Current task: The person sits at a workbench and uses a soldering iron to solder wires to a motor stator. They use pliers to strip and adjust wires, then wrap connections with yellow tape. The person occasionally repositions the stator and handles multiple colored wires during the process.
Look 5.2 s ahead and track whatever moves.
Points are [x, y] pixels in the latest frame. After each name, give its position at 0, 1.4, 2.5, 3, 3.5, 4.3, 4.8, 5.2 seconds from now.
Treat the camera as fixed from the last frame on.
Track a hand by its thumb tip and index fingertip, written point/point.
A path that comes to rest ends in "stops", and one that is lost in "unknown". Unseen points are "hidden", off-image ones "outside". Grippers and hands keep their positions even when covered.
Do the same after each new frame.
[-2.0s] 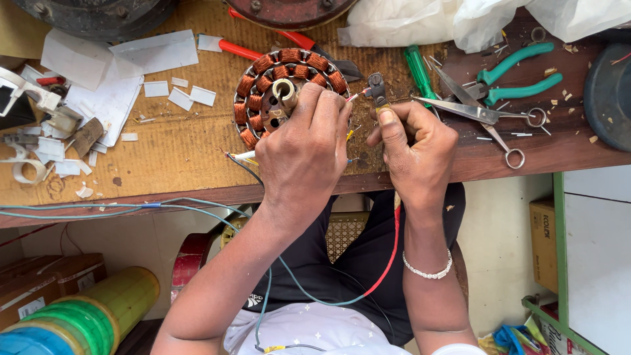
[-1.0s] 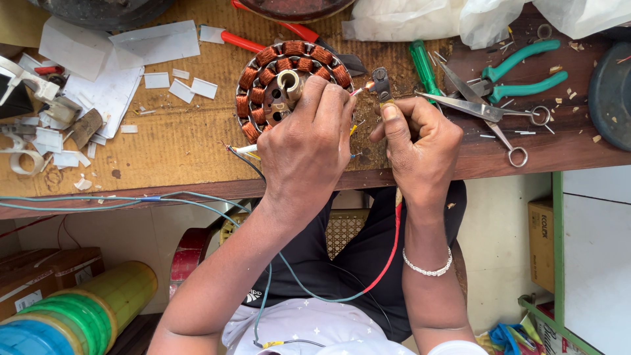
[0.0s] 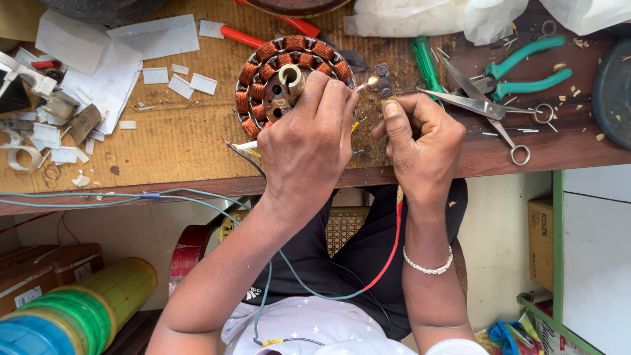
yellow-handled soldering tool: [388, 102] [421, 114] [372, 101] stops
left hand: [358, 98]/[339, 102] [239, 273]/[208, 265] [200, 354]/[181, 346] [268, 339]/[234, 332] [332, 323]/[334, 317] [314, 322]/[318, 320] outside/[343, 347] [372, 308]/[363, 295]
right hand: [388, 102]/[384, 111] [435, 96]/[425, 92] [436, 89]/[441, 80] [512, 219]/[504, 217] [510, 219]/[499, 217] [507, 214]/[498, 210] [518, 225]/[510, 220] [518, 216]/[506, 211]

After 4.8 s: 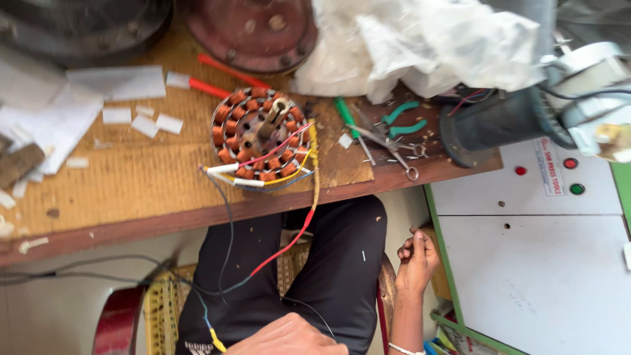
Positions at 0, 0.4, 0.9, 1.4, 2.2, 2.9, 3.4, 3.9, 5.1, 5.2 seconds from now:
yellow-handled soldering tool: [314, 146] [314, 146] [314, 146] [314, 146] [314, 146] [314, 146] [314, 146] [314, 146] [326, 138] [334, 140]
left hand: outside [331, 325]/[320, 316] [352, 315]/[333, 303] outside [329, 348]/[323, 330] [330, 342]/[321, 327] [339, 343]/[322, 329] [341, 341]/[322, 331] [319, 348]/[307, 327] [302, 298]/[283, 285]
right hand: [420, 234]/[414, 232] [419, 226]/[410, 224] [419, 223]/[411, 221] [416, 234]/[410, 233] [339, 118]/[341, 119] [335, 122]/[341, 115] [336, 119]/[342, 118] [326, 125]/[334, 116] [325, 150]/[343, 118] [334, 148]/[348, 115]

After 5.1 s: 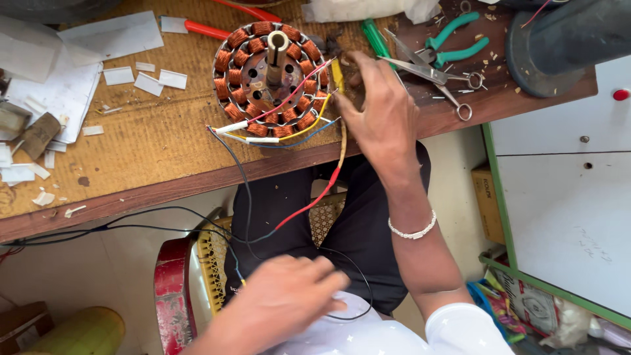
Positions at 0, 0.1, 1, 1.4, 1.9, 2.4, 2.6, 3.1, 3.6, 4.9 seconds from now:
yellow-handled soldering tool: [338, 82] [348, 82] [377, 57] [357, 68] [348, 69] [349, 70] [348, 71] stops
copper-wound motor stator with leads: [271, 80] [271, 80] [271, 73] [267, 66] [266, 66] [266, 67] stops
left hand: [343, 310]/[329, 289] [318, 263]/[296, 250] [310, 74]/[293, 80] [314, 69]/[296, 69] [312, 68]/[296, 70] stops
right hand: [338, 96]/[356, 53] [349, 93]/[363, 49] [378, 55]/[366, 52] [355, 69]/[351, 63] [350, 65]/[347, 60] [351, 67]/[347, 60] [350, 68]/[346, 61] stops

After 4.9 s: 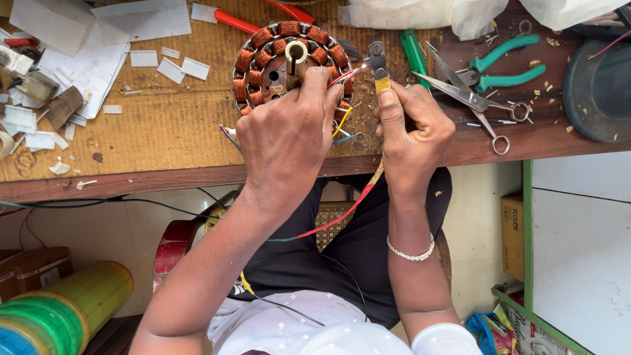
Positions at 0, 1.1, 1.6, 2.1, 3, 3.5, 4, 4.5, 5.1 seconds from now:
thin black wire: [232, 139] [232, 139] [232, 139] [232, 139] [251, 203] [262, 200] [266, 232] [242, 221] [270, 219]
left hand: [341, 90]/[321, 86] [203, 222]/[184, 202] outside outside [192, 133]/[197, 109] [211, 136]/[205, 130] [231, 153]/[231, 153] [230, 150]/[233, 141] [246, 148]/[241, 135]
right hand: [384, 91]/[379, 80] [399, 81]/[409, 78] [481, 154]/[467, 147] unknown

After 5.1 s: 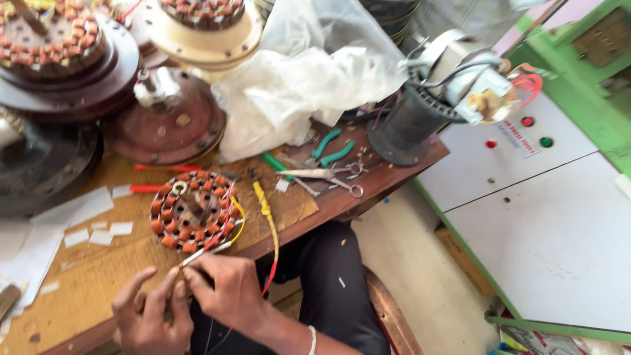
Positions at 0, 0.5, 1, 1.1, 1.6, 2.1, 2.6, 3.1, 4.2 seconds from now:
thin black wire: [210, 332] hidden hidden hidden hidden [222, 353] outside [215, 354] outside
left hand: [178, 285]/[170, 274] [172, 285]/[162, 277] [168, 279]/[168, 270] [168, 280]/[169, 270] [164, 280]/[171, 267] [155, 286]/[163, 272] [112, 308]/[120, 299] [159, 302]/[163, 297] [153, 320]/[149, 321]
right hand: [187, 271]/[189, 268] [183, 271]/[187, 269] [184, 280]/[188, 273] [183, 281]/[188, 274] [187, 280]/[186, 276] [184, 275]/[183, 288] [172, 306]/[175, 302] [175, 305]/[180, 298] [176, 309]/[181, 302]

